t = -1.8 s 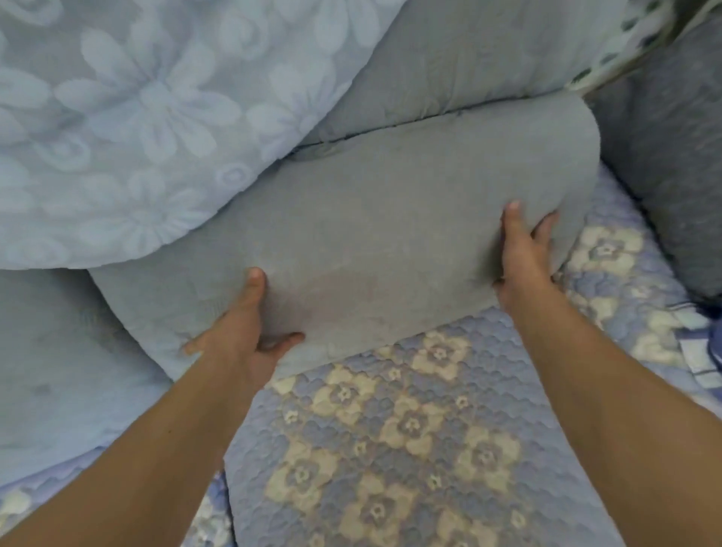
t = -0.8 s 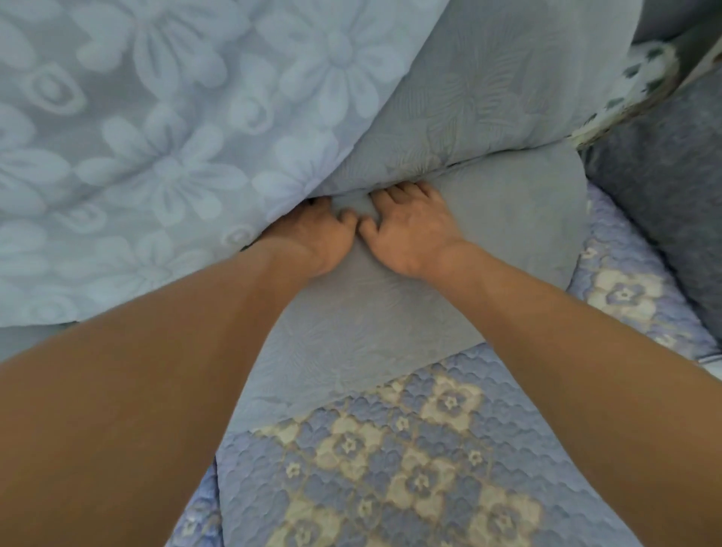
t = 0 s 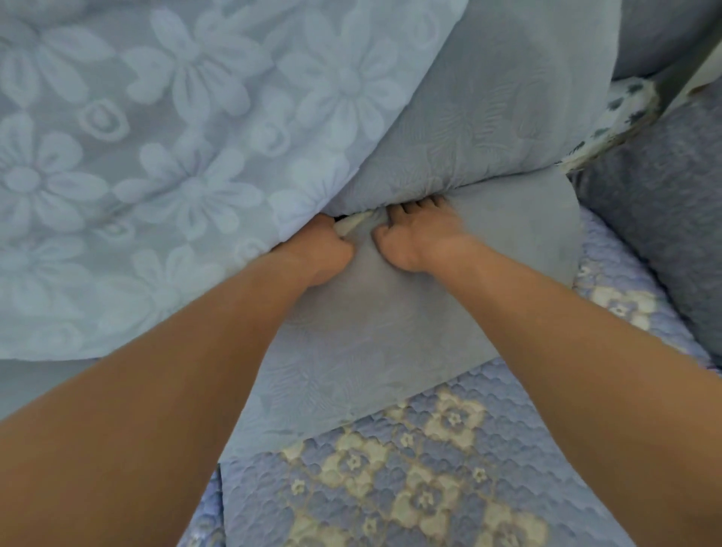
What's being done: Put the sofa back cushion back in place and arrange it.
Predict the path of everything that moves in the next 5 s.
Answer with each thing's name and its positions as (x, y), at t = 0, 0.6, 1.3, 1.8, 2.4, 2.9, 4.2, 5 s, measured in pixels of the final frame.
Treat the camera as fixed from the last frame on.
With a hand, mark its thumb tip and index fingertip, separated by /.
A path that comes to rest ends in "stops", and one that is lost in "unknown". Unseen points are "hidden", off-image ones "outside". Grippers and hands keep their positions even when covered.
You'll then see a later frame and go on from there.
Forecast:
grey sofa back cushion: (367, 321) (370, 323) (364, 316) (373, 308) (367, 303) (367, 303) hidden hidden
left hand: (346, 239)/(333, 240) (327, 221)/(312, 219) (334, 232)/(317, 222) (342, 304)/(316, 252) (255, 475)/(220, 442) (186, 514)/(183, 453) unknown
right hand: (382, 221)/(392, 196) (391, 236)/(397, 230) (346, 234)/(353, 215) (437, 211)/(462, 188) (309, 439)/(318, 428) (287, 437)/(291, 427) unknown

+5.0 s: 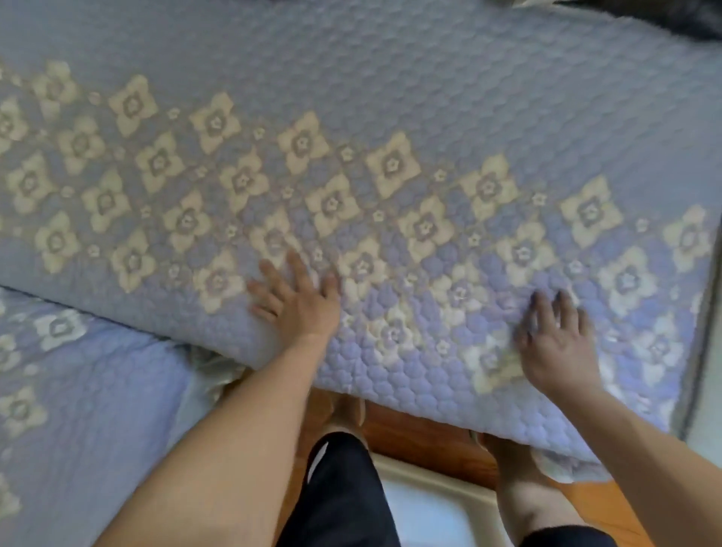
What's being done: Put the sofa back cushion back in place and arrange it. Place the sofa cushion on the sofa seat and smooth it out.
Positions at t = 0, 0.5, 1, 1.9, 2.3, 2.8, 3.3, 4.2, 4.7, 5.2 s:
left hand: (328, 276)/(290, 256) (681, 370)/(689, 327) (719, 395)/(697, 385) outside outside outside outside outside/(691, 516) (618, 468)/(590, 447) (613, 432)/(626, 438)
right hand: (522, 322)/(540, 297) outside outside outside outside outside outside outside (696, 422)/(671, 401) (697, 379)/(711, 382)

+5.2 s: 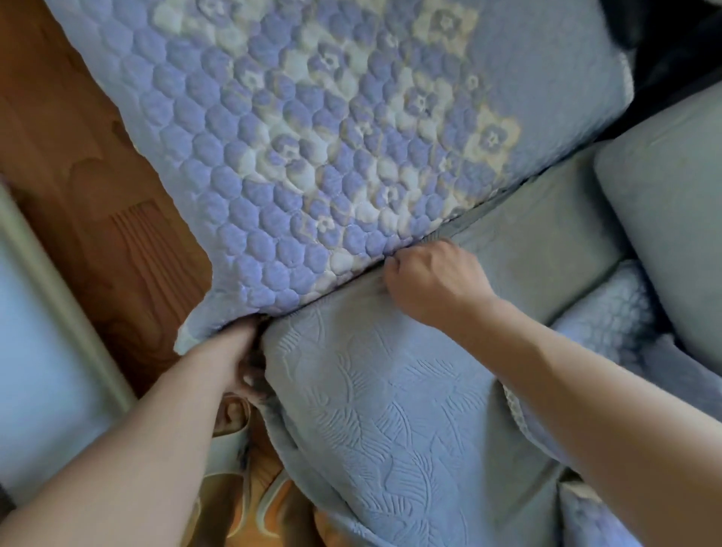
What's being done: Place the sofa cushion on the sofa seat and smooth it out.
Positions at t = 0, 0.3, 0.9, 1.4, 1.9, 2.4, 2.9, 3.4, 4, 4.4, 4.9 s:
grey leaf-embossed sofa seat cover: (474, 395) (493, 415) (477, 377) (481, 362) (477, 355) (479, 351) (486, 337) (492, 328) (482, 336) (472, 332) (475, 349)
left hand: (280, 317)/(288, 337) (302, 324)/(296, 337) (393, 265)/(347, 282) (422, 281)/(432, 270) (416, 292)/(421, 265) (426, 274)/(436, 269) (456, 259)/(427, 246) (460, 321)/(441, 291) (473, 267)/(431, 243) (436, 222)/(413, 207) (389, 320)/(342, 299)
right hand: (395, 259)/(404, 281) (397, 276)/(397, 297) (482, 228)/(475, 222) (509, 219)/(510, 214) (474, 232)/(475, 232) (483, 230)/(477, 231) (472, 209)/(485, 222) (467, 244)/(488, 245) (435, 219)/(417, 206) (428, 221)/(414, 203) (433, 211)/(421, 192)

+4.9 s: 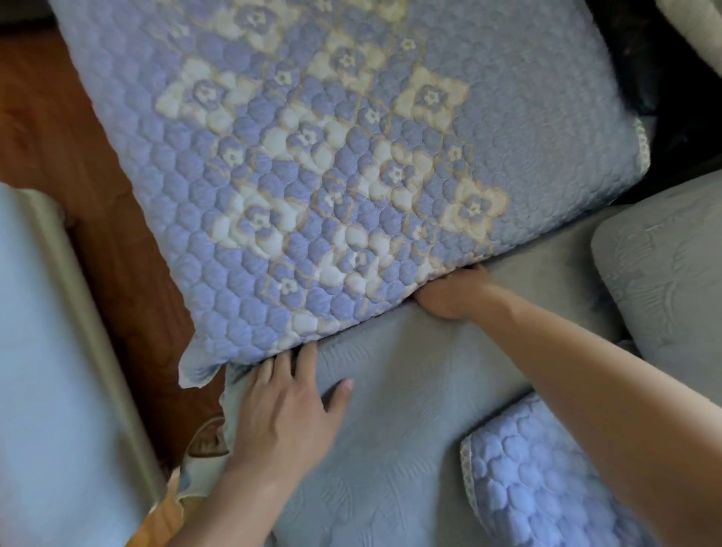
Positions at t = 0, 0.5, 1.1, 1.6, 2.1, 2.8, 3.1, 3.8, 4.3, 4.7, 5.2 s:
grey leaf-embossed sofa seat cover: (434, 423) (395, 486) (364, 516) (373, 498) (353, 503) (343, 519) (353, 509) (388, 476) (414, 529) outside outside
left hand: (342, 385)/(308, 353) (229, 356)/(235, 354) (213, 395)/(228, 381) (206, 393)/(212, 387) (218, 408)/(225, 403) (187, 406)/(201, 400) (201, 401)/(211, 397) (251, 420)/(263, 407) (272, 544)/(277, 527) outside outside
right hand: (412, 272)/(409, 248) (344, 338)/(363, 327) (352, 341)/(362, 326) (357, 343)/(369, 323) (342, 348)/(352, 334) (234, 392)/(232, 408) (234, 400)/(238, 404) (240, 395)/(248, 394) outside outside outside

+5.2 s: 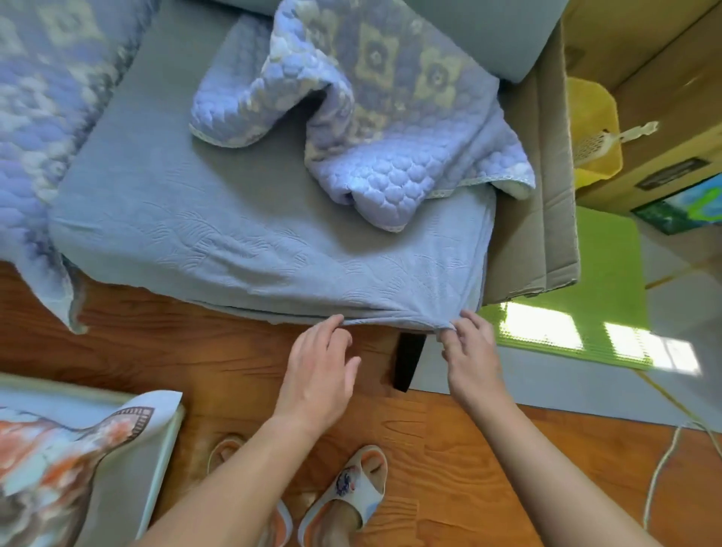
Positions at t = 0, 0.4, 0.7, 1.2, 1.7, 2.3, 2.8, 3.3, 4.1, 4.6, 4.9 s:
grey leaf-embossed sofa seat cover: (288, 220) (291, 205) (300, 196) (310, 196) (331, 213) (326, 243) (342, 243) (338, 242) (345, 260) (369, 267) (387, 276)
left hand: (357, 360)/(350, 347) (380, 304)/(371, 305) (363, 271)/(363, 280) (301, 234)/(315, 228) (399, 305)/(360, 325) (392, 364)/(392, 366) (435, 270)/(441, 247) (434, 296)/(451, 260) (392, 309)/(392, 274) (465, 313)/(473, 287) (482, 336)/(479, 305)
right hand: (441, 326)/(432, 337) (412, 296)/(403, 308) (425, 276)/(424, 271) (384, 230)/(352, 221) (438, 299)/(424, 298) (512, 355)/(495, 345) (443, 357)/(443, 354) (470, 329)/(466, 309) (454, 339)/(453, 330) (427, 377)/(423, 372) (437, 344)/(441, 338)

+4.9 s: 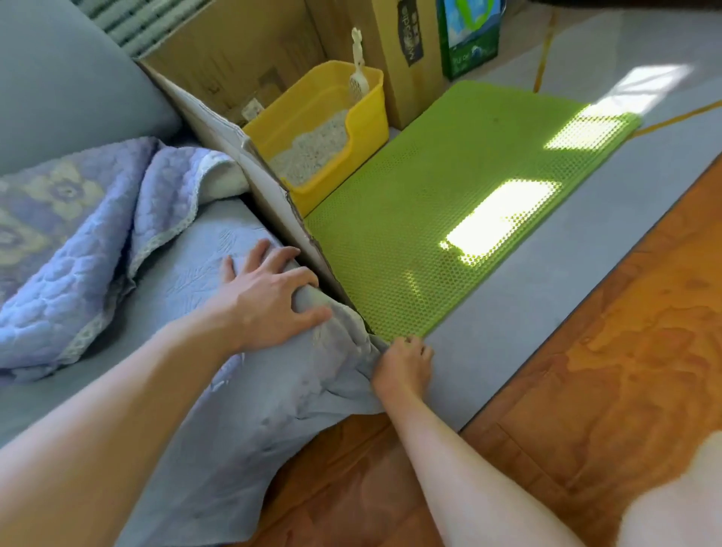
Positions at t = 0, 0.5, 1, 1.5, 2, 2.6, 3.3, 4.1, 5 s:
grey leaf-embossed sofa seat cover: (180, 378) (177, 372) (158, 376) (127, 388) (102, 413) (111, 407) (130, 403) (70, 438) (46, 453)
left hand: (329, 309)/(316, 284) (245, 233)/(251, 237) (172, 244)/(168, 238) (266, 349)/(240, 355) (181, 273)/(174, 288) (159, 273)/(150, 269) (167, 296)/(155, 275) (172, 292)/(162, 269) outside
right hand: (390, 360)/(393, 348) (365, 331)/(363, 335) (365, 356)/(361, 358) (352, 347)/(346, 366) (354, 323)/(346, 334) (347, 362)/(355, 345) (421, 379)/(414, 369) (381, 323)/(379, 328) (105, 380)/(115, 363)

